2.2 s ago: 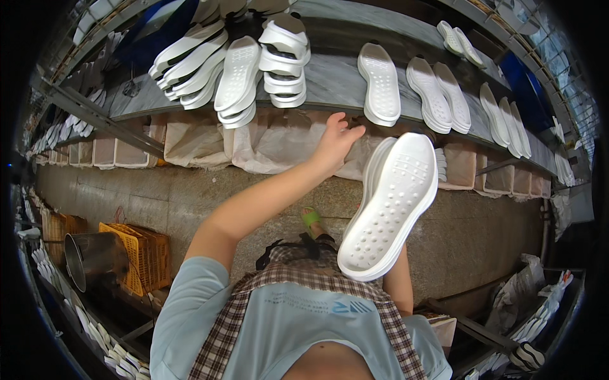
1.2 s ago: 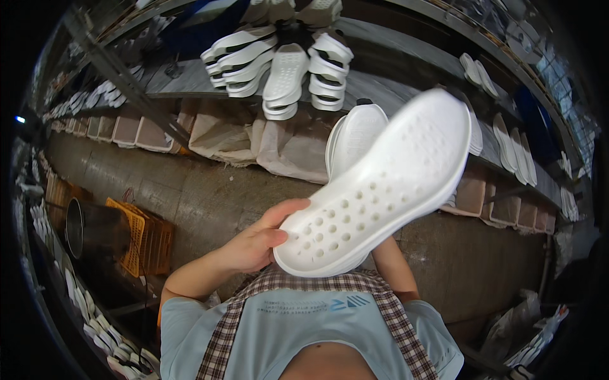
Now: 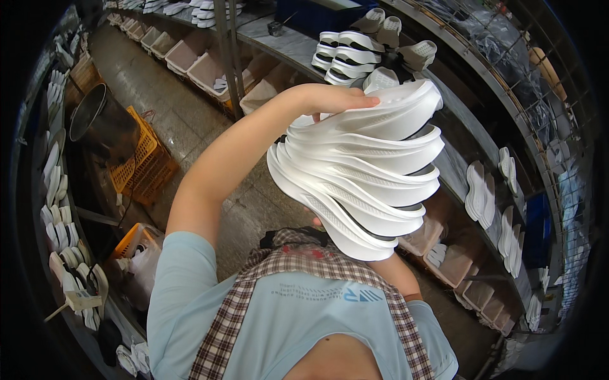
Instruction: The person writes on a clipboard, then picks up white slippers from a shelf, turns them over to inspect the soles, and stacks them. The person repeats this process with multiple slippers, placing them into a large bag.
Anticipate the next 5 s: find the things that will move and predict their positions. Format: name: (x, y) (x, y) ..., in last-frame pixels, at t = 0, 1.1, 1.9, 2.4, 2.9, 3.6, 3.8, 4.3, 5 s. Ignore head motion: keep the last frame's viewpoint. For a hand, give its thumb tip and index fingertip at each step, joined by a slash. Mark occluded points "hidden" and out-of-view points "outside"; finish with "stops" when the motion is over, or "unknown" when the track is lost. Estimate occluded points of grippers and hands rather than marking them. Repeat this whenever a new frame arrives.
tall stack of white soles: (357, 176) (354, 186) (341, 196) (340, 203) (310, 212) (358, 157) (351, 174) (354, 172) (344, 171)
pair of white soles: (371, 119) (364, 143) (315, 192) (313, 199) (309, 196) hidden hidden hidden hidden
left hand: (379, 101)/(363, 104) (372, 124)/(375, 116) (305, 197)/(336, 181) (297, 205)/(326, 191) (308, 195)/(294, 175) (359, 176)/(346, 169) (362, 179)/(349, 166) (336, 220)/(328, 215) (304, 239)/(294, 231)

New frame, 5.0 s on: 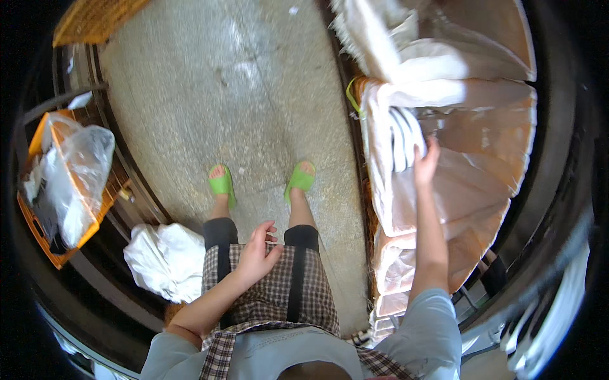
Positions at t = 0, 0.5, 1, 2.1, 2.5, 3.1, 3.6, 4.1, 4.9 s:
left hand: (279, 248)/(271, 223) (256, 268)/(253, 227) (522, 313)/(546, 253) unknown
right hand: (416, 146)/(431, 137) (487, 378)/(496, 372) (515, 304)/(512, 299) unknown

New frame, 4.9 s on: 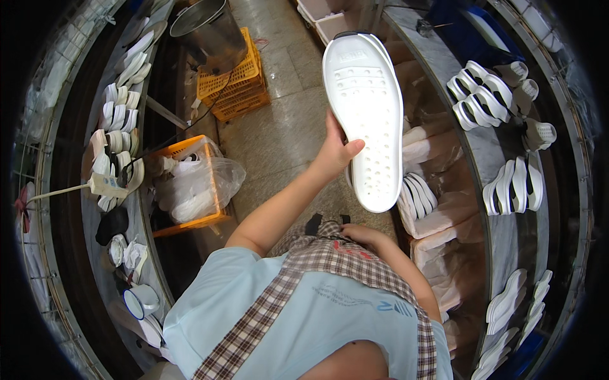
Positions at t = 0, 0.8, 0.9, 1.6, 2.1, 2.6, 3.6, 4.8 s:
pair of white soles with black tread: (365, 119) (356, 122) (355, 123) (334, 102) (343, 106) (303, 112) (250, 298) (272, 370)
red pen: hidden hidden hidden (372, 226) (359, 171) (404, 175) (262, 292) (298, 353)
left hand: (366, 141)/(335, 102) (355, 143)/(333, 107) (356, 145)/(331, 108) (341, 127)/(311, 97) (355, 149)/(312, 104) (319, 139)/(280, 110) (285, 304)/(287, 308) (272, 365)/(271, 364)
right hand: (339, 234)/(335, 237) (337, 239)/(340, 240) (341, 239)/(344, 240) (373, 229)/(371, 228) (363, 184)/(366, 194) (399, 177)/(398, 168) (279, 305)/(263, 293) (301, 353)/(298, 352)

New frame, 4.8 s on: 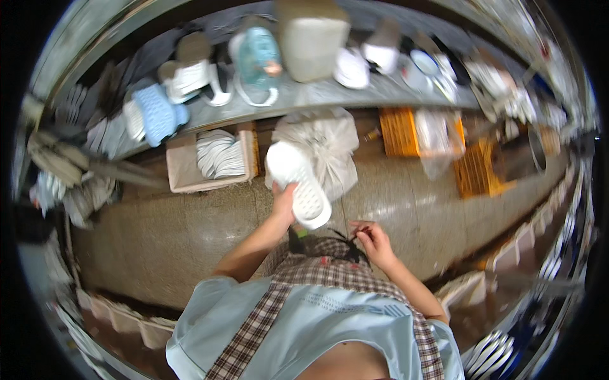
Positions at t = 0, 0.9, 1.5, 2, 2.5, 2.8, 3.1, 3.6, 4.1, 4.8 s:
pair of white soles with black tread: (298, 184) (499, 276) (519, 297) (506, 333) outside outside stops
left hand: (295, 184)/(280, 178) (508, 278)/(506, 251) (522, 292)/(521, 288) (498, 306)/(499, 308) (456, 325)/(454, 328) (440, 335)/(438, 337) (437, 333)/(435, 333) (439, 312)/(439, 311) (441, 311)/(440, 309) (444, 298)/(440, 302)
right hand: (359, 234)/(359, 231) (447, 300)/(445, 294) (490, 309)/(490, 306) (457, 346)/(458, 351) outside outside outside outside outside outside

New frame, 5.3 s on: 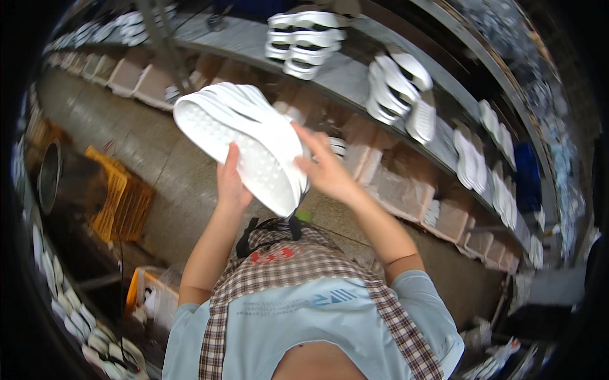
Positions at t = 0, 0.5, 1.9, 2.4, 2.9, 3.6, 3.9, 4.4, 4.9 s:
stack of three white soles with black tread: (247, 144) (248, 167) (209, 163) (219, 155) (206, 156) (224, 153) (242, 153) (246, 171) (227, 161)
left hand: (238, 144)/(247, 133) (239, 164)/(261, 151) (211, 168)/(224, 149) (212, 164)/(225, 146) (202, 163)/(217, 145) (221, 178)/(224, 159) (229, 175)/(229, 157) (216, 157)/(224, 139) (205, 171)/(224, 155)
right hand: (294, 161)/(297, 126) (254, 113)/(244, 118) (256, 190)/(255, 140) unknown

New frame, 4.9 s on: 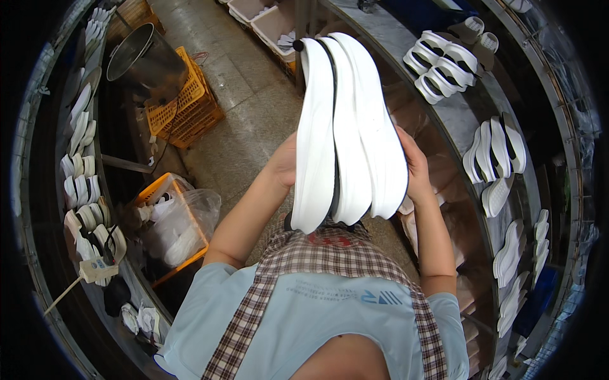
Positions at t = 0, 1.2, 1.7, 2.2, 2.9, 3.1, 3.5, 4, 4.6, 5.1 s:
stack of three white soles with black tread: (347, 133) (333, 132) (326, 130) (324, 131) (272, 139) (274, 138) (321, 137) (380, 135) (344, 138) (356, 168)
left hand: (317, 128)/(341, 125) (310, 124)/(325, 113) (306, 123)/(315, 108) (302, 120)/(317, 110) (263, 140)/(295, 113) (268, 134)/(304, 114) (297, 114)/(325, 106) (279, 115)/(317, 103) (324, 123)/(333, 117) (345, 123)/(358, 130)
right hand: (391, 155)/(387, 127) (382, 158)/(376, 137) (384, 155)/(374, 146) (370, 165)/(367, 138) (420, 156)/(387, 130) (415, 157)/(380, 131) (371, 162)/(351, 137) (393, 160)/(369, 147) (390, 165)/(369, 142) (382, 170)/(363, 162)

